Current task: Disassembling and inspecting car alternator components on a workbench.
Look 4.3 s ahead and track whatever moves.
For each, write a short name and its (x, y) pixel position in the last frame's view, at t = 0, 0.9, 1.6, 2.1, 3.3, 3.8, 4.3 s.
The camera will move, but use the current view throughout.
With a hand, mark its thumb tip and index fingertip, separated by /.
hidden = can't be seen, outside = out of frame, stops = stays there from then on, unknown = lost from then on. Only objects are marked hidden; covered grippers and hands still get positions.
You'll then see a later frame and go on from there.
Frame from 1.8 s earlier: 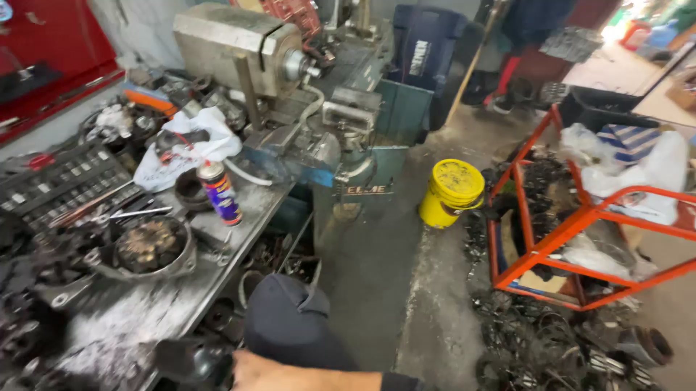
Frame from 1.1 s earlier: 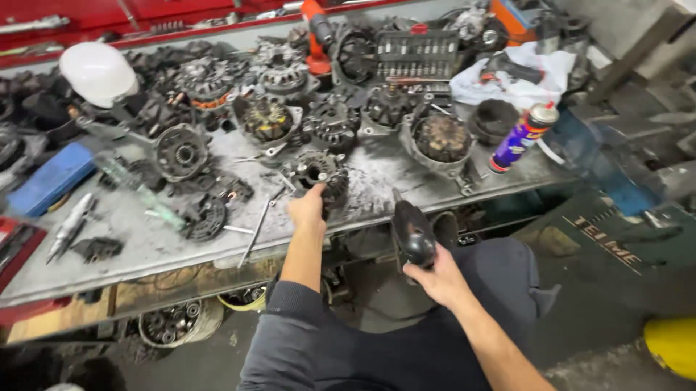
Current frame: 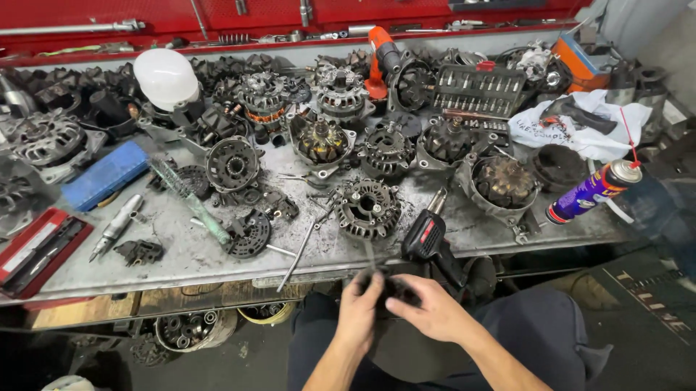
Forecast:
alternator rear housing with rectifier: (368, 207) (373, 208) (365, 222) (361, 223) (355, 227) (365, 220) (375, 213)
black-handled screwdriver: (374, 268) (409, 204) (399, 210) stops
left hand: (378, 279)/(384, 271) (374, 244)/(360, 169) (384, 246)/(339, 201) (382, 253)/(340, 210) (381, 256)/(344, 218) unknown
right hand: (393, 305)/(386, 284) (411, 208)/(424, 204) (387, 234)/(387, 242) (380, 223)/(386, 233) (382, 233)/(386, 236) unknown

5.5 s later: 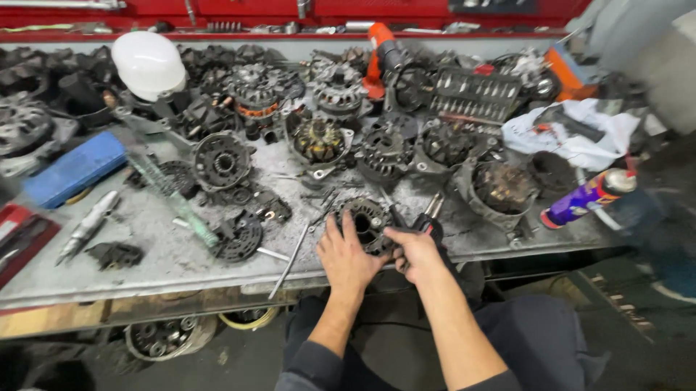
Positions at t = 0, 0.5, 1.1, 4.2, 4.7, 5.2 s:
right hand: (385, 230)/(395, 236) (383, 231)/(387, 234) (391, 242)/(393, 233) unknown

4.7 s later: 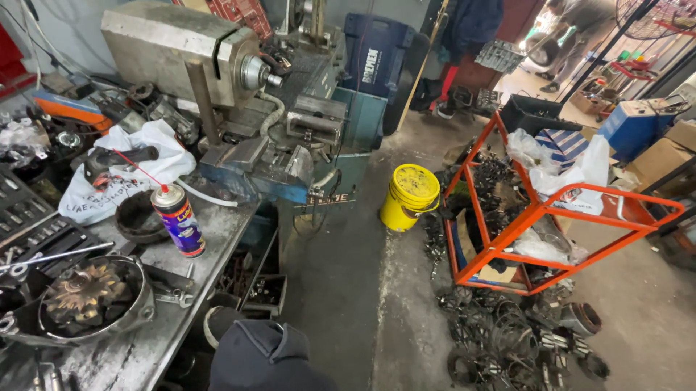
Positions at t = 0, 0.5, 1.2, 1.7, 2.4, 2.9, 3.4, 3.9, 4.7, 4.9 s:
black soldering gun: hidden hidden outside outside (188, 363) (196, 378) (200, 377) outside outside outside

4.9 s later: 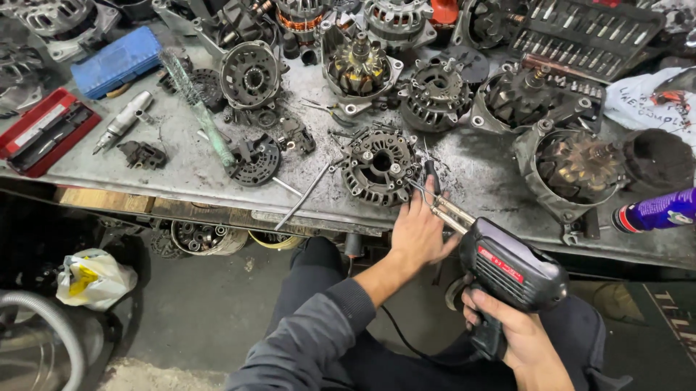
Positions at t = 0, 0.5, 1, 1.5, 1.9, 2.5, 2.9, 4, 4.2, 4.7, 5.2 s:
black soldering gun: (511, 266) (512, 265) (515, 260) (514, 260) (515, 261) (506, 268) (506, 272) (505, 268) (506, 258) (499, 252) (498, 251)
black-handled screwdriver: (431, 172) (436, 183) (425, 210) (373, 285) (377, 220) (391, 214) (385, 210) (389, 202) (391, 191) (400, 193) (403, 189)
left hand: (457, 231)/(441, 190) (446, 217)/(438, 201) (421, 237)/(425, 216) (360, 292)/(378, 280) (381, 231)/(375, 215) (395, 228)/(386, 207) (387, 225)/(374, 195) (386, 215)/(373, 206) (387, 202)/(372, 194) (411, 207)/(392, 198) (418, 197)/(417, 199)
right hand: (477, 299)/(470, 281) (479, 300)/(472, 280) (483, 297)/(475, 278) (484, 293)/(477, 281) (486, 294)/(480, 283) (472, 298)/(466, 283) (470, 303)/(464, 288) (469, 300)/(464, 286) (468, 286)/(463, 271) (461, 280)/(457, 267) (461, 279)/(457, 272)

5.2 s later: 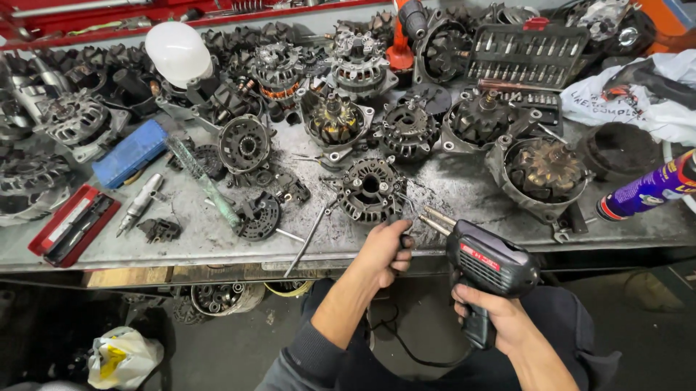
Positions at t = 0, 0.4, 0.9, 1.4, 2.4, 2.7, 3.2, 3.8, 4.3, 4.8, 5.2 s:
black-handled screwdriver: (393, 218) (390, 225) (383, 222) (380, 214) (338, 216) stops
needle-nose pliers: (325, 162) (325, 162) (325, 162) (325, 162) (325, 162) (325, 169) (314, 155) (258, 181) (313, 219) (372, 241) (379, 237)
left hand: (406, 224)/(406, 226) (397, 241)/(388, 233) (377, 239)/(371, 230) (370, 235)/(366, 224) (316, 180)/(306, 180) (324, 177)/(318, 163) (307, 165)/(307, 154) (259, 212)/(265, 202) (307, 232)/(295, 213) (356, 239)/(364, 230) (388, 241)/(374, 230)

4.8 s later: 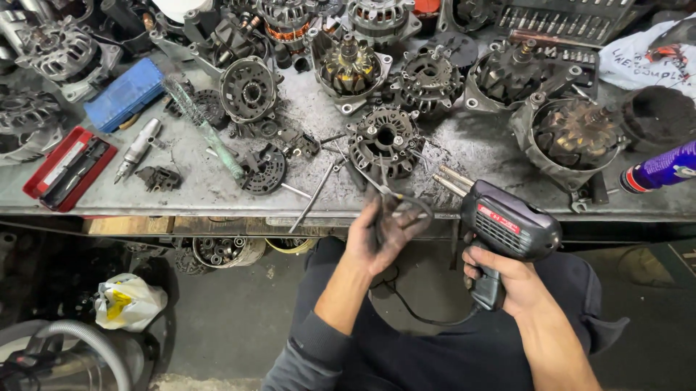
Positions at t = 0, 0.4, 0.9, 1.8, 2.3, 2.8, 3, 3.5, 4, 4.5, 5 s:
needle-nose pliers: (389, 199) (393, 196) (395, 185) (401, 173) (403, 164) (396, 178) (396, 178) (395, 175) (402, 173) (411, 183) (415, 193)
left hand: (372, 196)/(381, 186) (403, 200)/(388, 188) (398, 195)/(378, 185) (397, 201)/(383, 171) (399, 193)/(388, 167) (408, 184)/(392, 175) (404, 181)/(390, 175) (399, 175)/(390, 176) (400, 169)/(395, 174) (429, 190)/(413, 180) (416, 202)/(412, 188)

